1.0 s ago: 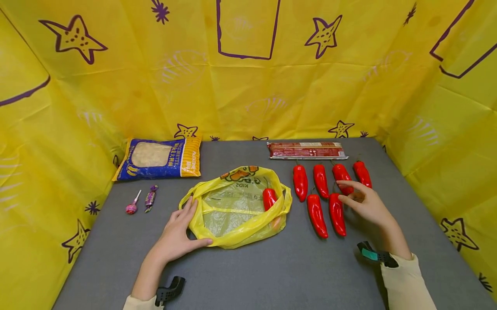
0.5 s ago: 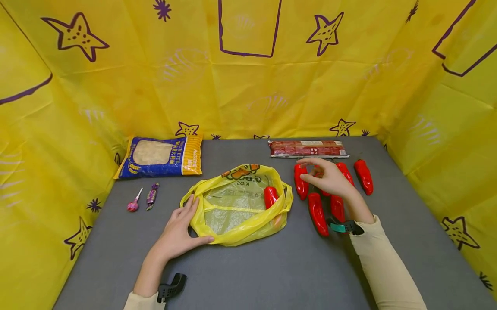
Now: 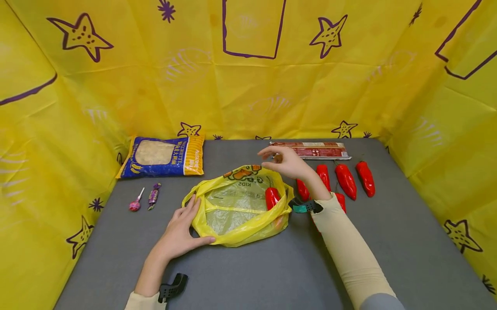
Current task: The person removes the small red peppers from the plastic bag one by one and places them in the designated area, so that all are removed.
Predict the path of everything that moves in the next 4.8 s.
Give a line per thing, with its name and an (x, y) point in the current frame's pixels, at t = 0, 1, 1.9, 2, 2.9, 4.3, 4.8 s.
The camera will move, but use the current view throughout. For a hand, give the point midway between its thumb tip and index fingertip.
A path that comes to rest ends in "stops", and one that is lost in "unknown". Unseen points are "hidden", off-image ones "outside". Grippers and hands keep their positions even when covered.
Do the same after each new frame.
small red pepper: (273, 200) (271, 196) (264, 198) (263, 198) (260, 199) (252, 194) (263, 192)
right hand: (258, 161) (257, 190) (247, 193) (249, 195) (245, 192) (241, 182) (254, 178)

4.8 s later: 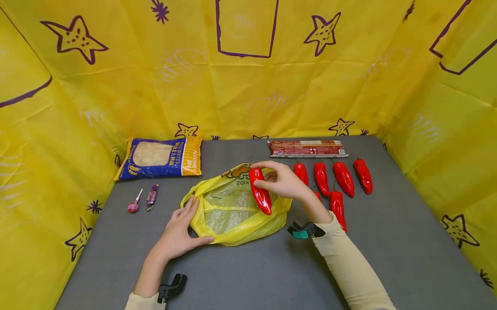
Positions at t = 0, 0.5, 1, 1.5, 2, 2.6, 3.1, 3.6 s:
small red pepper: (260, 191) (294, 190) (327, 194) (358, 203) (372, 215) stops
right hand: (251, 177) (287, 175) (323, 179) (356, 188) (370, 201) stops

